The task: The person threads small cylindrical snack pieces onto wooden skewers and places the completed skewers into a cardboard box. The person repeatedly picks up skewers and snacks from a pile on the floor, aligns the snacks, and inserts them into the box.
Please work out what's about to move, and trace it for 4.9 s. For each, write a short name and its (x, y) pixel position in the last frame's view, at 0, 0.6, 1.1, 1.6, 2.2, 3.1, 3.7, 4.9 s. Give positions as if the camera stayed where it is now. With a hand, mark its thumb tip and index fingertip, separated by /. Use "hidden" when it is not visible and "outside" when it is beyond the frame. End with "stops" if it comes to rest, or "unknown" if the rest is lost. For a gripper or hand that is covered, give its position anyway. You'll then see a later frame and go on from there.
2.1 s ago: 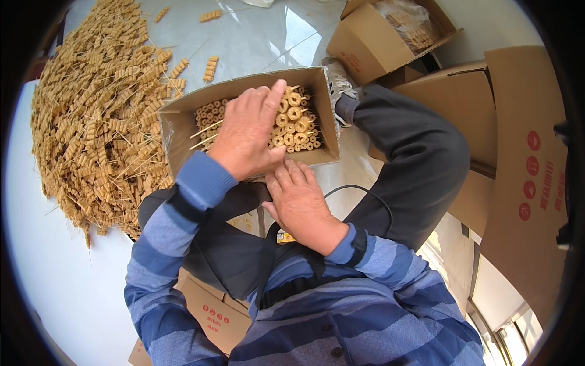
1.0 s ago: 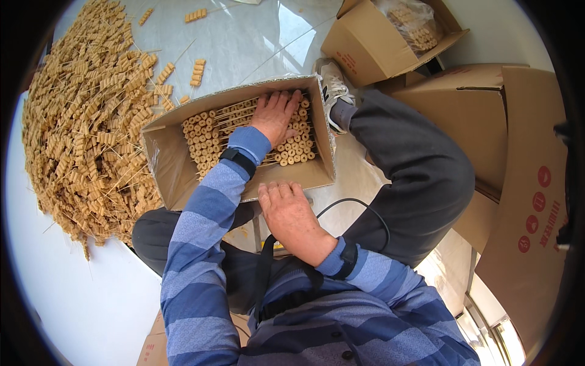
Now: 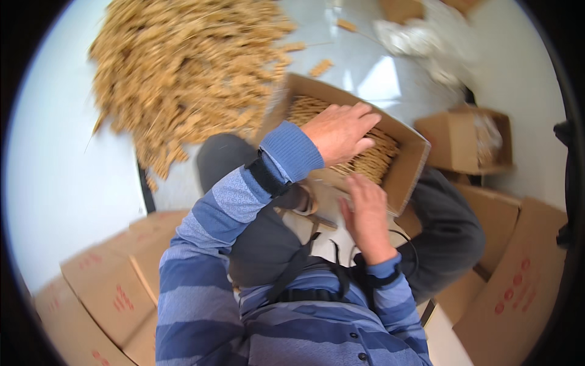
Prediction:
single snack skewer: hidden (147, 183) (153, 184) (159, 181) (149, 165) (120, 146) (99, 132) (99, 132)
left hand: (362, 143)/(370, 117) (192, 182)/(194, 182) (174, 198)/(171, 203) (180, 196)/(181, 200) (170, 166)/(171, 169) (203, 164)/(200, 160) (171, 146)/(176, 144) (176, 163)/(176, 166)
right hand: (344, 201)/(349, 180) (297, 180)/(288, 166) (293, 159)/(286, 153) (290, 146)/(285, 141) (297, 148)/(293, 143) (317, 166)/(317, 162) (315, 164)/(313, 159) (318, 160)/(316, 154)

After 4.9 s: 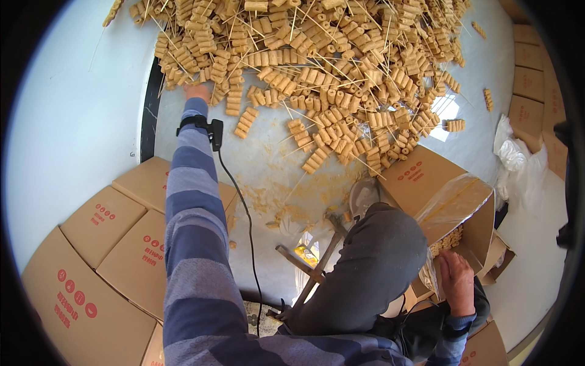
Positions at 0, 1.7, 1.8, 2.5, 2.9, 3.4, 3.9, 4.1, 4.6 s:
bundle of snack skewers: hidden (299, 129) (298, 128) (297, 110) (309, 127) (325, 164) (325, 163) (327, 160) (303, 139)
left hand: (205, 95)/(202, 99) (280, 138)/(288, 122) (281, 138)/(288, 122) (292, 148)/(292, 150) (315, 165)/(321, 168) (320, 186)/(317, 181) (317, 183)/(314, 178) (315, 178)/(312, 172) (296, 187)/(290, 195)
right hand: (444, 261)/(445, 254) (440, 290)/(442, 284) (441, 290)/(442, 284) (439, 291)/(441, 284) (439, 293)/(440, 287) (437, 292)/(439, 285) (438, 292)/(440, 286) (438, 296)/(440, 290) (435, 304)/(438, 297)

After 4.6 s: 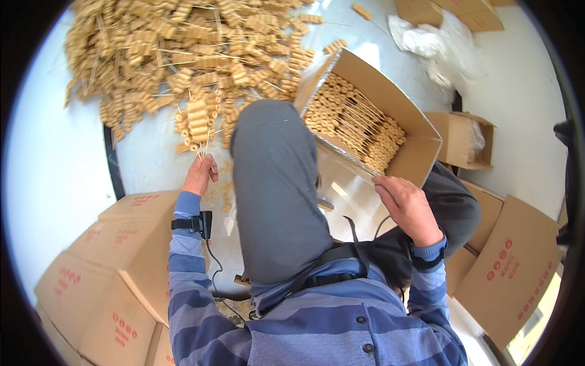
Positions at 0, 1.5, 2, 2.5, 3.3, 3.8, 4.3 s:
bundle of snack skewers: (198, 121) (358, 228) (350, 211) (338, 220) (335, 216) (346, 223) (336, 216)
left hand: (210, 157)/(211, 166) (272, 234)/(332, 192) (249, 234)/(292, 210) (241, 254)/(283, 192) (262, 244)/(300, 191) (293, 267)/(333, 192) (283, 240)/(323, 178)
right hand: (382, 191)/(380, 182) (356, 263)/(324, 270) (358, 240)/(339, 235) (371, 253)/(358, 242) (362, 251)/(348, 245) (369, 237)/(355, 234) (358, 245)/(350, 239)

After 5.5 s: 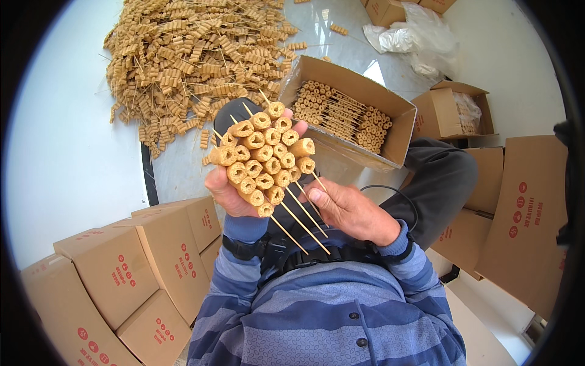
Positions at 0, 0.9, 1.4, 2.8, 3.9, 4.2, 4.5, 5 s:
bundle of snack skewers: (263, 157) (285, 146) (360, 106) (337, 136) hidden hidden hidden hidden
bundle of snack skewers: hidden hidden hidden hidden (217, 162) (215, 155) (232, 122) (215, 111)
left hand: (213, 167)/(268, 109) (256, 142)/(286, 109) (349, 118)/(376, 87) (344, 109)/(352, 94) (239, 148)/(246, 152) (235, 153)/(240, 154) (250, 139)/(247, 140) (220, 119)/(223, 129)
right hand: (312, 191)/(305, 199) (283, 188)/(319, 116) (435, 83)/(421, 80) (351, 135)/(351, 131) (360, 97)/(363, 98) (357, 99)/(361, 99) (353, 104)/(357, 103) (311, 91)/(311, 91)

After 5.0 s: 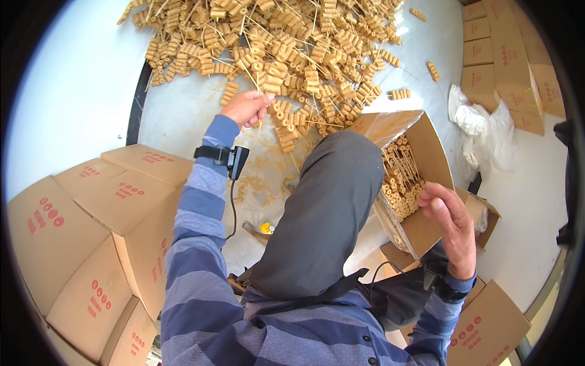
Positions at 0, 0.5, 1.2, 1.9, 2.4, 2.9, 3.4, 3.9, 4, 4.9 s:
bundle of snack skewers: (268, 77) (198, 65) (325, 178) (437, 195) (460, 213) (494, 199) (490, 166) (479, 162) (479, 156) (432, 201)
left hand: (272, 95)/(268, 108) (305, 116)/(330, 131) (381, 209)/(397, 226) (404, 254)/(404, 241) (405, 262)/(406, 256) (289, 160)/(288, 163) (298, 165)/(300, 167) (219, 115)/(211, 111) (221, 119)/(213, 115) (371, 230)/(376, 218)
right hand: (435, 202)/(428, 188) (329, 204)/(322, 159) (397, 255)/(414, 220) (440, 224)/(434, 199) (418, 244)/(388, 247) (478, 204)/(465, 183) (476, 193)/(463, 180) (466, 194)/(453, 184) (468, 193)/(454, 183) (411, 241)/(377, 225)

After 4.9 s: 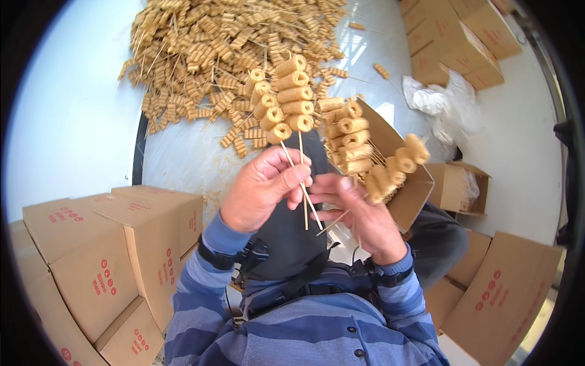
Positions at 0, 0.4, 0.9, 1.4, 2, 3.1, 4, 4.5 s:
bundle of snack skewers: (352, 142) (381, 170) (377, 191) (380, 197) (382, 206) (342, 190) (347, 200) (339, 188)
left hand: (299, 168)/(306, 164) (361, 211)/(364, 195) (308, 151)/(348, 127) (335, 174)/(337, 119) (326, 174)/(356, 162) (304, 168)/(347, 157) (319, 192)/(353, 163) (294, 171)/(355, 149)
right hand: (347, 178)/(320, 178) (370, 217)/(353, 227) (367, 235)/(354, 247) (367, 242)/(348, 249) (387, 240)/(354, 264) (385, 219)/(369, 227) (367, 224)/(374, 221) (351, 245)/(360, 228)

